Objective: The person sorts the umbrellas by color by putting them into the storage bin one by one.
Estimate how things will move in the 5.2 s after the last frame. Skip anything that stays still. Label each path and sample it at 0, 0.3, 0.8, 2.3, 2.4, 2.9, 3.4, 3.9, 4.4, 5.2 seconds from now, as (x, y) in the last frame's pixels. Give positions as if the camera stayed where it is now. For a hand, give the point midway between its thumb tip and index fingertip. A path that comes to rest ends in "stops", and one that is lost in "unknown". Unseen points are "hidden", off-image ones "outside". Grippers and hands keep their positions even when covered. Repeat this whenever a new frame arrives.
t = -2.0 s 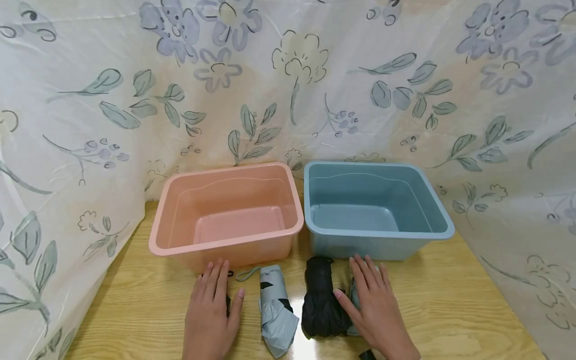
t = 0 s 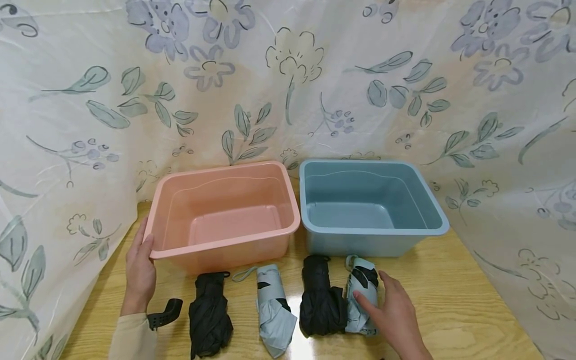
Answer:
light blue folded umbrella: (362, 297) (361, 296) (359, 294) (370, 297) (373, 296) (381, 288) (391, 261) (392, 239) (389, 207) (383, 179)
right hand: (370, 282) (366, 276) (360, 273) (376, 269) (378, 268) (389, 260) (398, 234) (400, 211) (398, 177) (388, 153)

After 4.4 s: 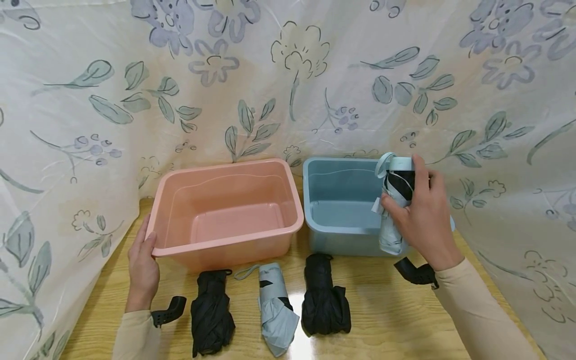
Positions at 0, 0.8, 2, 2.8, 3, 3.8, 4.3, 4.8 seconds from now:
light blue folded umbrella: (395, 205) (389, 178) (390, 190) (388, 202) (388, 206) (385, 213) (385, 218) (385, 219)
right hand: (403, 175) (393, 151) (390, 165) (385, 183) (386, 188) (388, 196) (392, 202) (386, 203)

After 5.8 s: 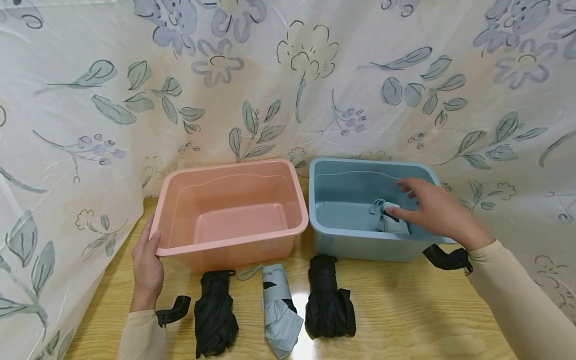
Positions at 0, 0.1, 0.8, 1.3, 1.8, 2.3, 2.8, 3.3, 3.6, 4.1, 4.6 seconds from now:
right hand: (394, 198) (395, 200) (374, 249) (341, 272) (325, 274) (317, 272) stops

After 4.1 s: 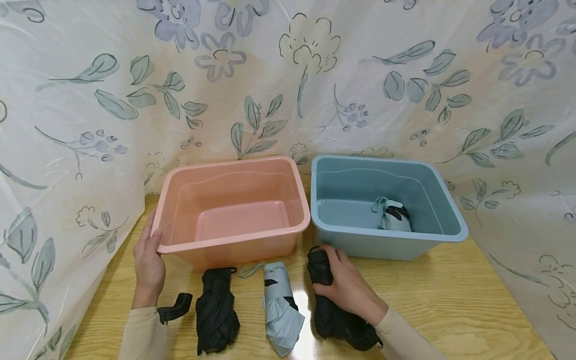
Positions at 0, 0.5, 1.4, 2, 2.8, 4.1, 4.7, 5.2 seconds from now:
black folded umbrella: (328, 294) (328, 287) (304, 247) (276, 192) (257, 175) (268, 205) (267, 212) (270, 216)
right hand: (319, 266) (317, 264) (295, 234) (269, 174) (243, 149) (265, 185) (267, 196) (269, 211)

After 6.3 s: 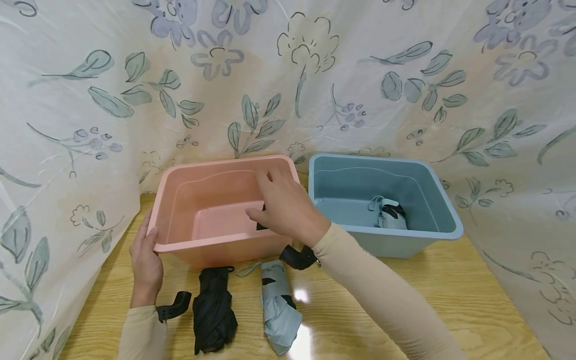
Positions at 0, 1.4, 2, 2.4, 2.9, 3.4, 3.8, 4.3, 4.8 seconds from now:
light blue folded umbrella: (279, 306) (279, 306) (279, 306) (278, 306) (278, 305) (278, 304) (281, 301) (288, 295) (309, 283)
right hand: (253, 194) (256, 285) (260, 284) (265, 283) (268, 283) (267, 283) (271, 278) (280, 274) (302, 259)

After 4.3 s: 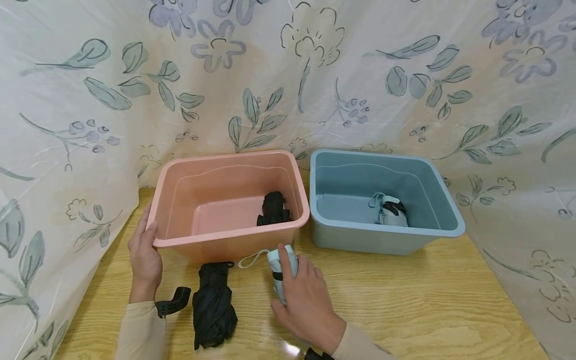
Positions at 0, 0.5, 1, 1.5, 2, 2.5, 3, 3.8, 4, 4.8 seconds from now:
light blue folded umbrella: (289, 292) (311, 281) (352, 220) (379, 176) (369, 185) (363, 199) (358, 209) (354, 214) stops
right hand: (281, 272) (303, 257) (348, 191) (378, 145) (370, 160) (364, 180) (357, 194) (354, 200) (353, 206) (351, 185)

